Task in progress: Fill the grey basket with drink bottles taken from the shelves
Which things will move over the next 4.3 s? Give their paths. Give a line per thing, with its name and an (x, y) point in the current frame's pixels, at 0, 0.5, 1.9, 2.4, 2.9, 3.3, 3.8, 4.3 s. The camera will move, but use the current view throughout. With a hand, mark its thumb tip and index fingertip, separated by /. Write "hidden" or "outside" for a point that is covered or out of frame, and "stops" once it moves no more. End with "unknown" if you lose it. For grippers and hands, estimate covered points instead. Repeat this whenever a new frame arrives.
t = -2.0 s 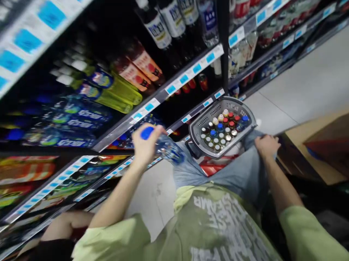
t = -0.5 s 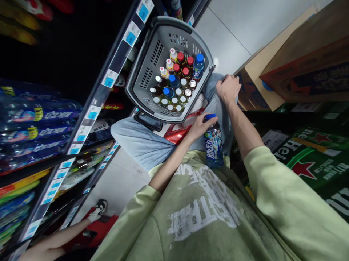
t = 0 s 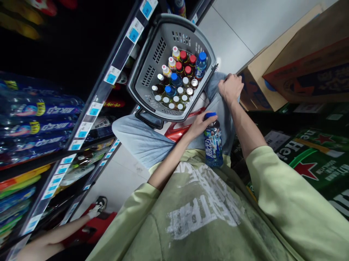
blue-capped blue sports drink bottle: (213, 141) (210, 141) (206, 142) (205, 144) stops
left hand: (217, 116)/(216, 116) (213, 116)/(214, 114) (205, 116)/(209, 112) (203, 119)/(208, 116) (202, 121)/(209, 117) (200, 123)/(208, 117) (200, 125)/(209, 117) (201, 136)/(214, 119)

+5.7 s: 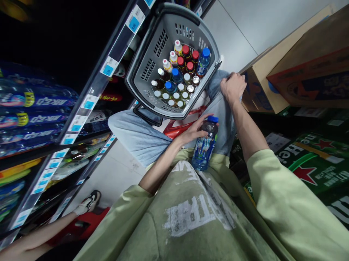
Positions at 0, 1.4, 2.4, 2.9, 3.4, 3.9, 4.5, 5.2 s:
blue-capped blue sports drink bottle: (204, 144) (181, 143) (172, 79) (192, 77) (194, 79) stops
left hand: (210, 135)/(215, 115) (176, 123)/(171, 125) (174, 63)/(163, 64) (199, 69)/(196, 64) (199, 72)/(196, 65) (201, 79)/(198, 71) (178, 125)/(181, 124) (75, 150)/(76, 142)
right hand: (227, 78)/(228, 79) (225, 82)/(229, 81) (222, 81)/(226, 81) (223, 80)/(224, 80) (225, 80)/(225, 81) (225, 80)/(225, 81) (223, 82)/(226, 85) (220, 87)/(223, 86)

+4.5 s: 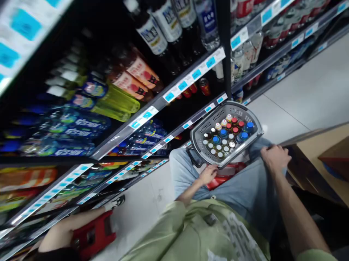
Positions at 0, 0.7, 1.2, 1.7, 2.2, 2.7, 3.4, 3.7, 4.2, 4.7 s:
blue-capped blue sports drink bottle: (53, 148) (53, 148) (53, 148) (53, 148) (54, 149) (83, 149) (229, 206) (236, 202) (246, 205) (246, 205)
left hand: (217, 171)/(219, 171) (155, 164)/(157, 159) (44, 149)/(9, 147) (37, 142)/outside (46, 139)/(15, 150) (92, 138)/(84, 141) (244, 214)/(241, 211) (247, 212)/(238, 195) (254, 180)/(257, 180) (258, 179)/(257, 178)
right hand: (267, 147)/(271, 149) (264, 150)/(268, 149) (262, 150)/(266, 150) (263, 150)/(263, 152) (263, 149)/(265, 150) (264, 148)/(266, 150) (269, 147)/(271, 147) (268, 147)/(270, 147) stops

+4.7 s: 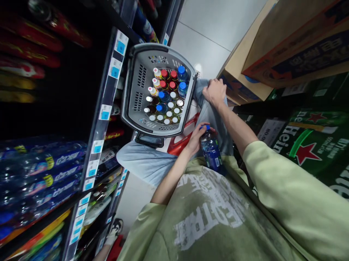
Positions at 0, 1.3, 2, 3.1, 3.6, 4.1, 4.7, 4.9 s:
blue-capped blue sports drink bottle: (211, 150) (210, 143) (212, 142) (212, 143) (209, 142) (205, 142) (209, 140) (208, 140)
left hand: (208, 126)/(208, 124) (208, 116)/(209, 115) (215, 119)/(213, 114) (214, 118)/(211, 115) (206, 118)/(206, 116) (200, 119)/(201, 117) (216, 142)/(204, 127) (216, 155)/(200, 134)

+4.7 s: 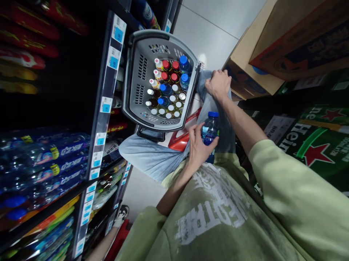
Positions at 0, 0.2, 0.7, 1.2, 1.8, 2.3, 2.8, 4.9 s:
blue-capped blue sports drink bottle: (210, 136) (209, 137) (209, 143) (205, 143) (199, 142) (192, 142) (194, 143) hidden
left hand: (217, 138)/(205, 123) (216, 152)/(200, 130) (211, 156)/(207, 141) unknown

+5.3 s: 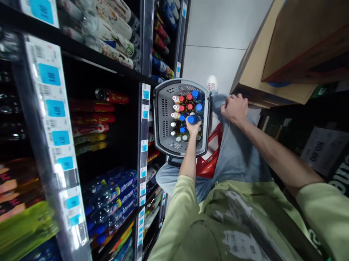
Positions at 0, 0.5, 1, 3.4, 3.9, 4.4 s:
blue-capped blue sports drink bottle: (194, 120) (195, 119) (197, 124) (180, 210) stops
left hand: (201, 122)/(192, 116) (204, 120)/(194, 115) (203, 125)/(197, 117) outside unknown

